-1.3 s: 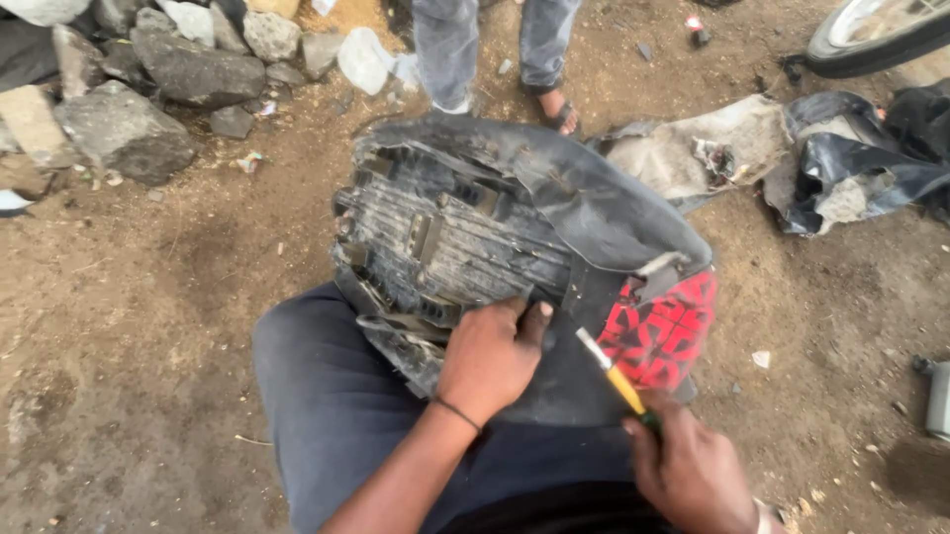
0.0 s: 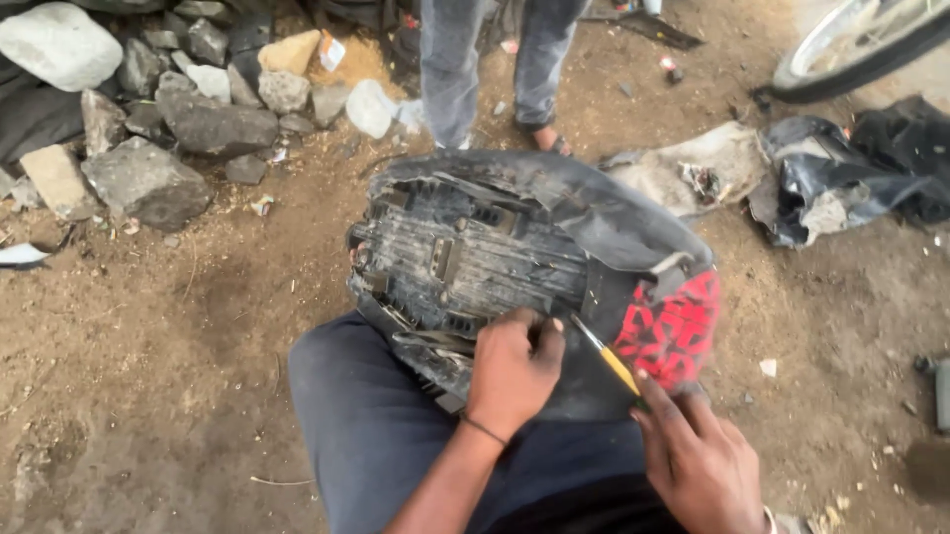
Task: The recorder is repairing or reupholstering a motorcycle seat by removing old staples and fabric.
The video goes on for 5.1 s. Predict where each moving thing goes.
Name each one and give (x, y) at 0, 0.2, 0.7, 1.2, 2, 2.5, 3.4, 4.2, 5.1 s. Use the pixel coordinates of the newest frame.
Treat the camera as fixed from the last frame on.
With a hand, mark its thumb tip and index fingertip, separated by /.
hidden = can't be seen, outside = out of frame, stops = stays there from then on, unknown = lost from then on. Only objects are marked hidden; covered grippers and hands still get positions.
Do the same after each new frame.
black motorcycle seat with red patterned patch: (527, 282) (530, 279) (535, 262) (544, 265) (541, 277) stops
yellow screwdriver with green handle: (619, 369) (677, 350) (686, 418) (689, 425) (679, 452) (683, 465) (695, 481) (666, 443) (665, 443)
left hand: (555, 320)/(546, 334) (567, 334)/(553, 343) (598, 355)/(565, 356) (574, 348)/(554, 361) (593, 434)/(575, 343) (565, 453)/(573, 435) (573, 448)/(560, 440) (593, 437)/(586, 392) (584, 442)/(587, 407)
right hand: (637, 421)/(641, 373) (665, 385)/(690, 350) (701, 456)/(709, 411) (710, 471)/(706, 413) (727, 499)/(702, 447) (716, 503)/(709, 461) outside/(731, 499) (680, 483)/(682, 435) (681, 479)/(682, 431)

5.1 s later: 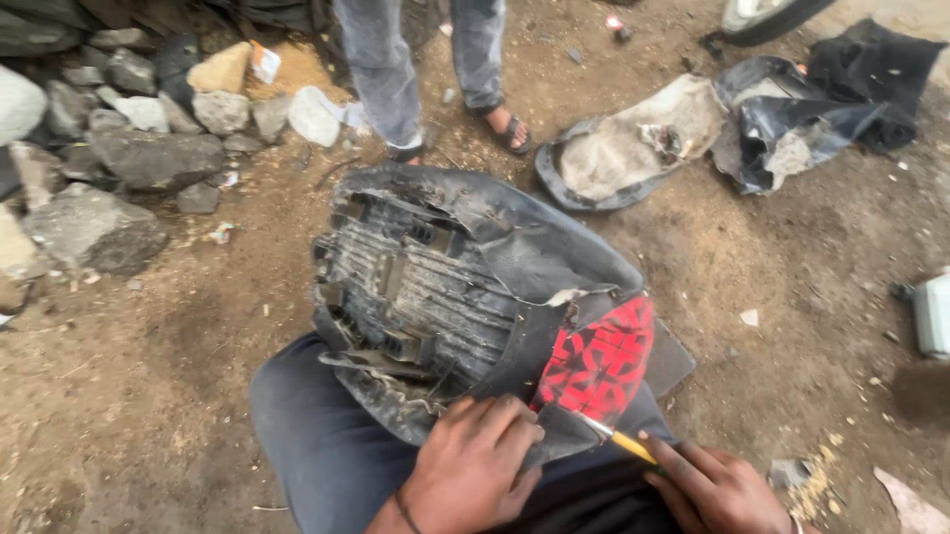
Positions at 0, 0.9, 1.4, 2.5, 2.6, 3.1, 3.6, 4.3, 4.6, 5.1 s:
black motorcycle seat with red patterned patch: (478, 307) (494, 300) (498, 296) (459, 288) (451, 294) (447, 296) (450, 294) (445, 302) (435, 305) (439, 294)
yellow screwdriver with green handle: (634, 446) (630, 414) (677, 397) (613, 432) (605, 425) (628, 413) (631, 419) (613, 409) (652, 428) (506, 327)
left hand: (539, 472)/(536, 436) (588, 429)/(541, 430) outside/(540, 405) (523, 340)/(500, 348) (517, 341)/(500, 342) (531, 368)/(506, 364) (535, 358)/(519, 351) (527, 348)/(501, 349) (496, 370)/(486, 352) (447, 402)/(447, 397)
right hand: (654, 482)/(648, 433) (637, 432)/(634, 395) (683, 435)/(687, 404) (653, 486)/(630, 426) (653, 487)/(621, 420) (664, 442)/(638, 410) (658, 452)/(644, 428) (646, 453)/(614, 407) (648, 449)/(656, 404) (517, 382)/(524, 362)

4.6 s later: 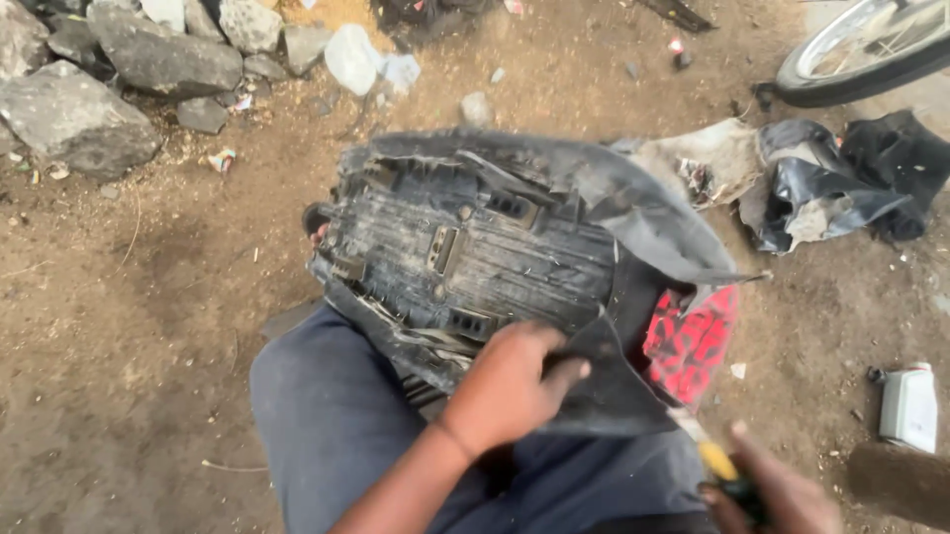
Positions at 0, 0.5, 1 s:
black motorcycle seat with red patterned patch: (527, 277) (547, 265) (603, 332)
yellow screwdriver with green handle: (715, 458) (603, 319) hidden
left hand: (586, 363)/(570, 341) (536, 385)/(540, 380) outside/(771, 511)
right hand: (703, 479)/(729, 435) (606, 381)/(610, 361) (821, 529)/(831, 505)

